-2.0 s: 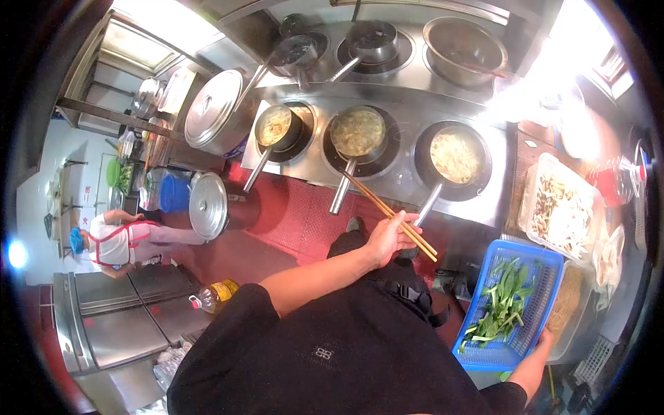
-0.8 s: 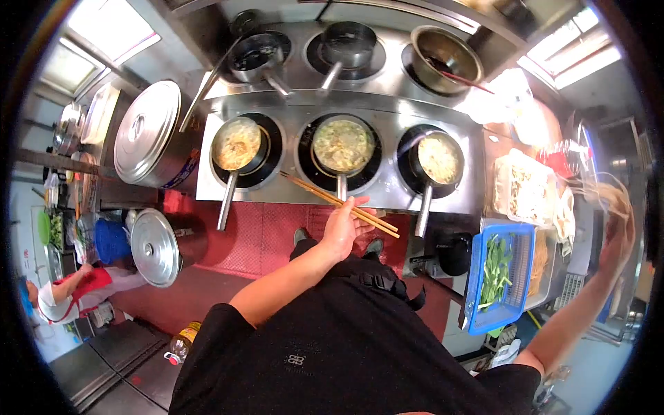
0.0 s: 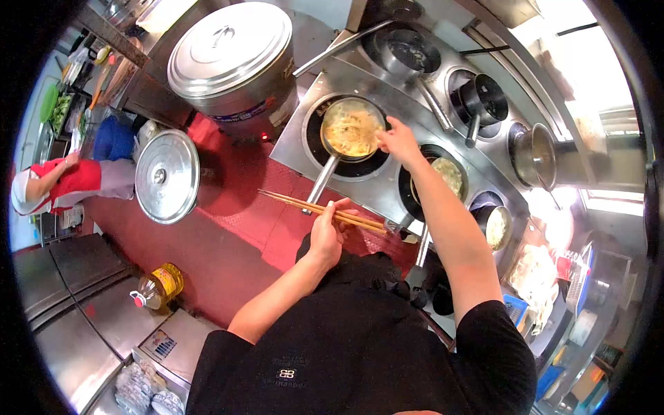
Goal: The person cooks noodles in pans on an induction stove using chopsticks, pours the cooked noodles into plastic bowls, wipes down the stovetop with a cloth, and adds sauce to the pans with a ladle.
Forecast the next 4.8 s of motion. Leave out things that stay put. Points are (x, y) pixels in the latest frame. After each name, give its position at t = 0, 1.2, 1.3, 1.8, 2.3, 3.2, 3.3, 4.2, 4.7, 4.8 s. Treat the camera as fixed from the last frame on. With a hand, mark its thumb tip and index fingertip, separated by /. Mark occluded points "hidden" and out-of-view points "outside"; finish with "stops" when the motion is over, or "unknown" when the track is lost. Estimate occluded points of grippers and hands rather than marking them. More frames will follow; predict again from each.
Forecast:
wooden chopsticks: (323, 211) (388, 111) (375, 114) (392, 136) (391, 139) (394, 136) (379, 146) (371, 133) (383, 133) (379, 136)
left hand: (330, 202)/(348, 201) (279, 265)/(279, 267) (277, 261)/(281, 265) (264, 238)/(277, 246) (259, 235)/(278, 246) (261, 238)/(279, 251) (261, 238)/(279, 250) (260, 236)/(279, 252) (258, 239)/(277, 251) (260, 239)/(275, 248)
right hand: (381, 129)/(382, 121) (391, 111)/(389, 109) (378, 115)/(376, 113) (403, 138)/(399, 135) (396, 146)/(392, 141) (402, 133)/(397, 129) (388, 141)/(382, 136) (372, 134)/(367, 129) (386, 133)/(380, 125) (381, 131)/(377, 124)

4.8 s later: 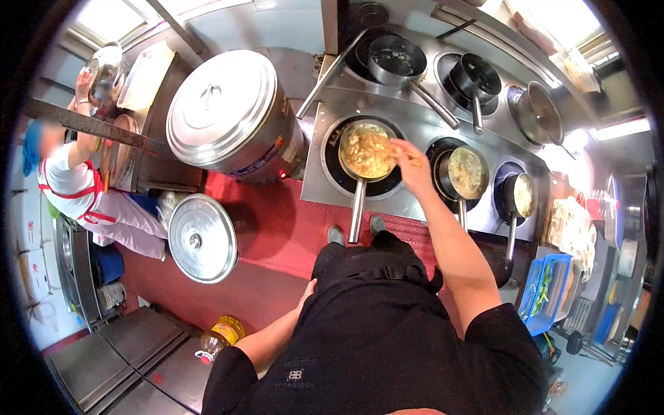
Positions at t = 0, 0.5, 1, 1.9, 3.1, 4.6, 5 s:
wooden chopsticks: (399, 155) (403, 153) (386, 150) (396, 171) (392, 174) (520, 284) (482, 274)
left hand: (319, 277)/(333, 280) (316, 274)/(330, 278) (315, 275)/(329, 278) (310, 275)/(324, 280) (311, 277)/(322, 285) (477, 241)/(476, 230) (468, 233)/(461, 233)
right hand: (400, 150)/(394, 144) (409, 153)/(403, 147) (386, 151)/(379, 143) (409, 165)/(402, 160) (409, 171)/(403, 164) (525, 302)/(522, 297) (490, 273)/(483, 271)

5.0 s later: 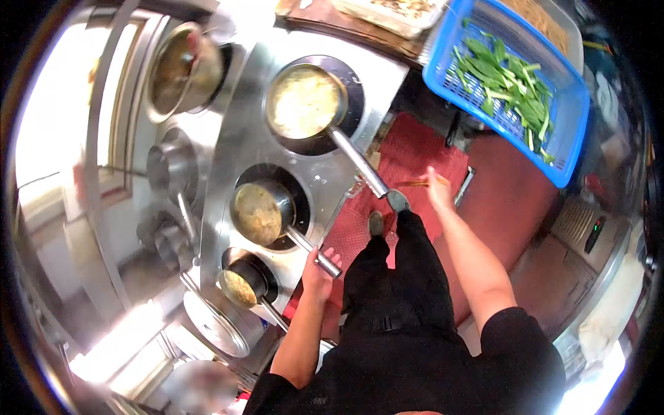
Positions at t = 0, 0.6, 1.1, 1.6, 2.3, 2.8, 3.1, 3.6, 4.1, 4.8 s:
wooden chopsticks: (423, 183) (402, 163) (386, 150) (350, 229) (442, 309) (464, 330) (495, 359) outside stops
steel saucepan with long handle: (306, 102) (306, 102) (306, 102) (306, 102) (307, 100) (385, 168) (487, 263) (548, 336) (541, 376) (522, 392)
left hand: (316, 248)/(321, 244) (315, 242)/(326, 233) (315, 241)/(327, 232) (310, 247)/(308, 243) (369, 149)/(369, 149) (406, 269)/(405, 269) (453, 344)/(455, 338) (509, 382)/(512, 377) (530, 394)/(531, 390) (508, 411)/(509, 408)
right hand: (428, 169)/(423, 175) (384, 125)/(380, 126) (386, 137)/(380, 133) (365, 205)/(360, 206) (454, 314)/(453, 311) (477, 339)/(474, 332) (499, 365)/(498, 360) outside stops

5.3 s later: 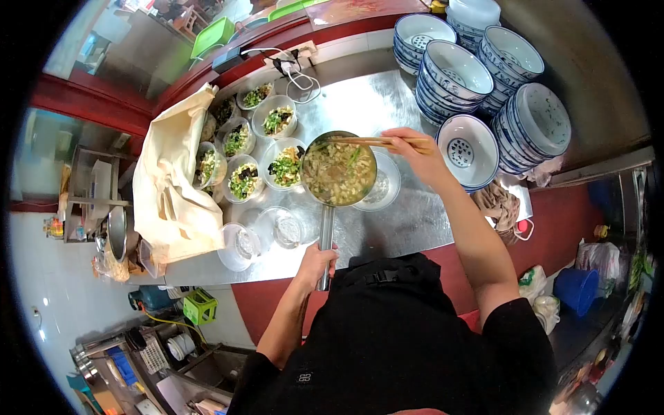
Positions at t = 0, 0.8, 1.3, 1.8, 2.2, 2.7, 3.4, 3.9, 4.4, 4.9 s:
wooden chopsticks: (380, 142) (405, 174) (409, 187) (419, 199) (429, 206) (427, 204) (438, 199) (393, 210) (401, 183) (426, 200)
steel saucepan with long handle: (338, 169) (340, 158) (356, 162) (362, 165) (354, 163) (361, 168) (317, 161) (311, 168) stops
left hand: (336, 254)/(335, 249) (322, 243)/(321, 237) (323, 243)/(316, 234) (323, 244)/(317, 233) (319, 245)/(311, 234) (319, 248)/(313, 239) (309, 251)/(305, 247) (307, 256)/(304, 254) stops
right hand: (398, 138)/(387, 134) (416, 173)/(408, 165) (426, 186)/(419, 178) (441, 202)/(437, 193) (448, 210)/(445, 202) (448, 209)/(445, 201) (460, 200)/(455, 190) (410, 213)/(402, 207) (421, 179)/(415, 173) (450, 197)/(442, 189)

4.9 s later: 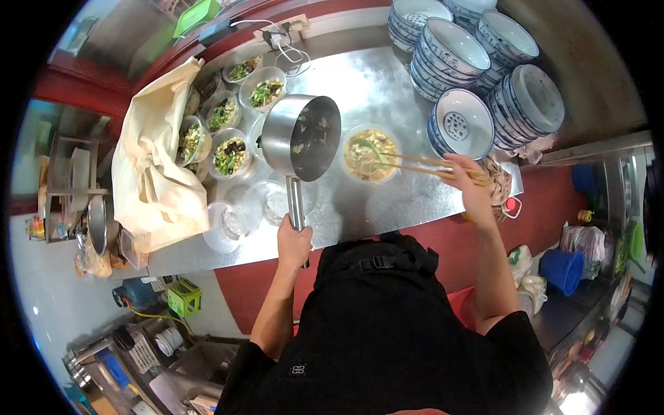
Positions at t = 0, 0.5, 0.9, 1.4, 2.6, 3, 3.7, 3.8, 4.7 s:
wooden chopsticks: (431, 166) (437, 158) (452, 183) (447, 185) (414, 163) (422, 163) (414, 157) (408, 159) (424, 146)
steel saucepan with long handle: (301, 137) (310, 138) (313, 134) (322, 132) (321, 137) (228, 165) (175, 273) (177, 268) (174, 255)
left hand: (306, 228)/(302, 228) (311, 227)/(307, 226) (314, 224)/(308, 224) (320, 223)/(315, 215) (304, 227)/(297, 223) (273, 247)/(268, 239) (197, 274)/(198, 277) (197, 269)/(197, 272) (247, 187)/(256, 189)
right hand: (455, 163)/(446, 156) (457, 157)/(450, 151) (475, 179)/(467, 172) (473, 182)/(465, 176) (437, 166)/(428, 158) (449, 163)/(441, 156) (440, 149)/(431, 145) (432, 152)/(423, 147) (416, 142)/(420, 149)

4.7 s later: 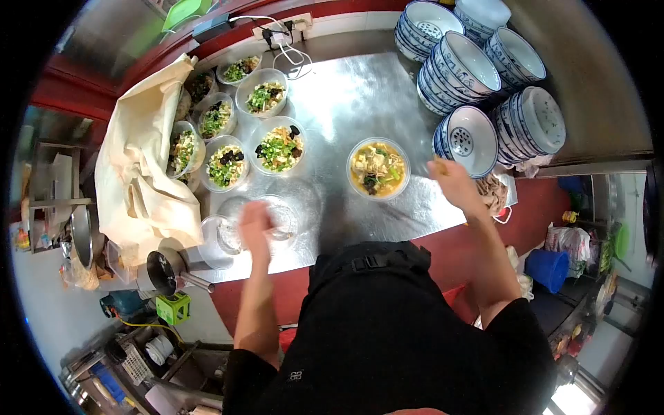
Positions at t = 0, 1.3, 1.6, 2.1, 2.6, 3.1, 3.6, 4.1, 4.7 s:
wooden chopsticks: (440, 168) (384, 19) (376, 15) (370, 36) (313, 217) (375, 231) (309, 350) (330, 406) outside
steel saucepan with long handle: (166, 271) (166, 271) (166, 271) (166, 271) (166, 271) (185, 303) (324, 399) outside outside
clear plastic bowl: (378, 169) outside outside outside hidden hidden hidden hidden hidden
left hand: (255, 208)/(264, 210) outside/(311, 2) outside (175, 149)/(174, 144) (186, 288)/(193, 290) (228, 312)/(228, 312) (362, 391)/(363, 391) outside outside
right hand: (434, 165)/(435, 169) outside outside outside (295, 216)/(296, 202) (317, 212)/(319, 207) (291, 347)/(297, 341) (319, 409)/(324, 405) outside

